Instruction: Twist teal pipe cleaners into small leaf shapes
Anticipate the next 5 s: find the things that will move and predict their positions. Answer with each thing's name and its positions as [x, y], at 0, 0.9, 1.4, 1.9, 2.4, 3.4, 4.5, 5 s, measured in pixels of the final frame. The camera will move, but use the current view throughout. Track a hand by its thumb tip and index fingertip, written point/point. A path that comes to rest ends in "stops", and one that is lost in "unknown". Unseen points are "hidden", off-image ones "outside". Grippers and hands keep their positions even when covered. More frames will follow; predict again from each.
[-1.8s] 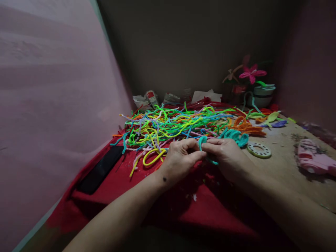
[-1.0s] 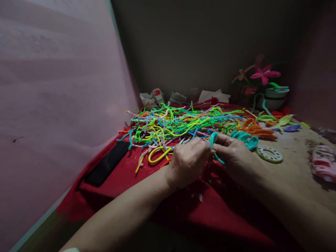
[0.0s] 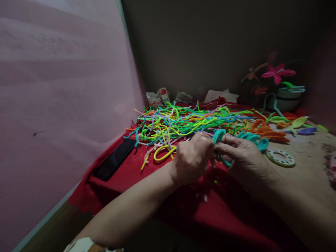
teal pipe cleaner: [218, 137] [216, 135] [214, 138] [213, 137] [213, 139] [225, 135] [219, 137] [214, 133]
left hand: [214, 149]/[214, 151] [214, 143]/[214, 139] [205, 148]/[210, 151] [203, 147]/[206, 151] [205, 154]/[208, 158] [213, 148]/[208, 153] [222, 147]/[217, 149] [214, 140]/[205, 141]
right hand: [213, 145]/[214, 148] [217, 141]/[221, 147] [214, 143]/[221, 150] [214, 144]/[218, 147] [215, 141]/[217, 143] [223, 137]/[230, 137] [218, 139]/[220, 141] [216, 140]/[220, 152]

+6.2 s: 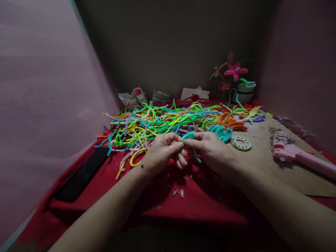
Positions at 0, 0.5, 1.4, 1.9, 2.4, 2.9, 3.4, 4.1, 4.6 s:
teal pipe cleaner: [188, 137] [181, 132] [183, 132] [183, 134] [186, 142] [188, 145] [188, 137] [185, 138] [182, 137]
left hand: [188, 144]/[185, 146] [180, 138]/[176, 139] [184, 143]/[180, 141] [187, 142]/[188, 141] [187, 149]/[189, 153] [188, 148]/[185, 150] [187, 144]/[188, 146] [185, 142]/[183, 147] [181, 138]/[183, 136]
right hand: [184, 143]/[189, 150] [181, 145]/[191, 152] [191, 133]/[192, 134] [183, 141]/[187, 148] [186, 135]/[187, 142] [186, 135]/[191, 144] [186, 137]/[187, 141] [185, 141]/[188, 135] [184, 142]/[189, 150]

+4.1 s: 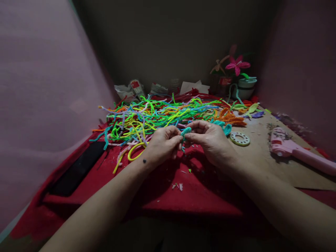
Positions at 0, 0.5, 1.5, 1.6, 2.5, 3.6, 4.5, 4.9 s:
teal pipe cleaner: [185, 132] [182, 132] [183, 131] [183, 133] [183, 135] [190, 127] [196, 126] [201, 123]
left hand: [185, 137]/[183, 141] [181, 132]/[182, 130] [186, 132]/[184, 133] [186, 134]/[184, 136] [186, 131]/[180, 136] [187, 137]/[183, 142] [197, 145]/[190, 147] [199, 140]/[195, 142]
right hand: [185, 135]/[189, 129] [183, 136]/[189, 145] [185, 140]/[184, 149] [183, 142]/[182, 150] [183, 143]/[186, 151] [186, 133]/[194, 140] [188, 131]/[195, 133] [192, 125]/[201, 129]

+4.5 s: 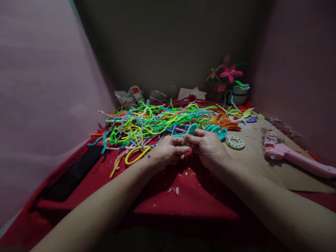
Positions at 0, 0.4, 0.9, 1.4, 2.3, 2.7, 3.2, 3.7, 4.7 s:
teal pipe cleaner: [192, 130] [197, 127] [199, 126] [198, 126] [195, 130] [195, 129] [196, 129] [195, 131] [194, 133]
scissors with yellow and orange handles: [141, 153] [141, 153] [141, 153] [141, 153] [151, 153] [148, 156] [155, 167] [162, 161] [168, 161]
left hand: [193, 148]/[186, 150] [194, 143]/[191, 146] [194, 141]/[194, 148] [190, 139]/[193, 146] [145, 146]/[143, 145] [143, 164]/[142, 155] [156, 175]/[153, 171] [153, 167]/[160, 155] [151, 164]/[161, 153]
right hand: [184, 135]/[191, 137] [188, 129]/[197, 133] [191, 128]/[198, 132] [191, 128]/[196, 131] [189, 132]/[197, 133] [190, 132]/[197, 133] [191, 132]/[198, 132] [189, 134]/[197, 136] [188, 138]/[195, 139]

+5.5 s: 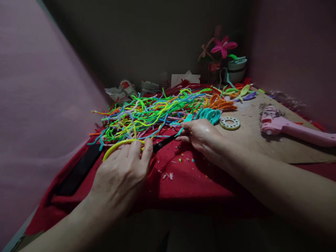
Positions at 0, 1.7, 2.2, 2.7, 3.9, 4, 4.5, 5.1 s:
scissors with yellow and orange handles: [153, 148] [156, 143] [154, 142] [154, 142] [158, 146] [158, 146] [151, 145] [158, 140]
left hand: [138, 157]/[148, 141] [143, 153]/[152, 137] [143, 149]/[151, 138] [145, 151]/[150, 140] [150, 156]/[154, 144] [149, 157]/[154, 146] [142, 154]/[147, 142] [147, 145]/[152, 134]
right hand: [182, 124]/[184, 123] [182, 129]/[184, 122] [181, 122]/[179, 119] [186, 116]/[182, 119] [178, 127]/[180, 122] [178, 125]/[181, 120] [181, 120]/[185, 116] [181, 121]/[188, 117]

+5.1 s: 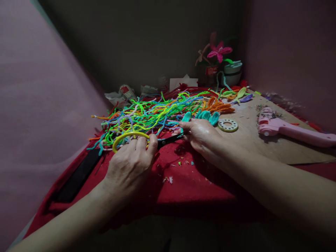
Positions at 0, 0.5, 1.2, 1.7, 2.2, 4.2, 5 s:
scissors with yellow and orange handles: [158, 143] [161, 142] [161, 142] [165, 143] [156, 158] hidden [133, 157]
left hand: [146, 149]/[152, 138] [151, 148]/[156, 136] [151, 146]/[155, 136] [151, 147]/[158, 137] [156, 168]/[159, 161] unknown
right hand: [179, 124]/[187, 120] [179, 124]/[187, 119] [179, 124]/[183, 119] [178, 127]/[184, 123] [180, 121]/[185, 119] [177, 121]/[180, 121] [172, 124]/[181, 123]

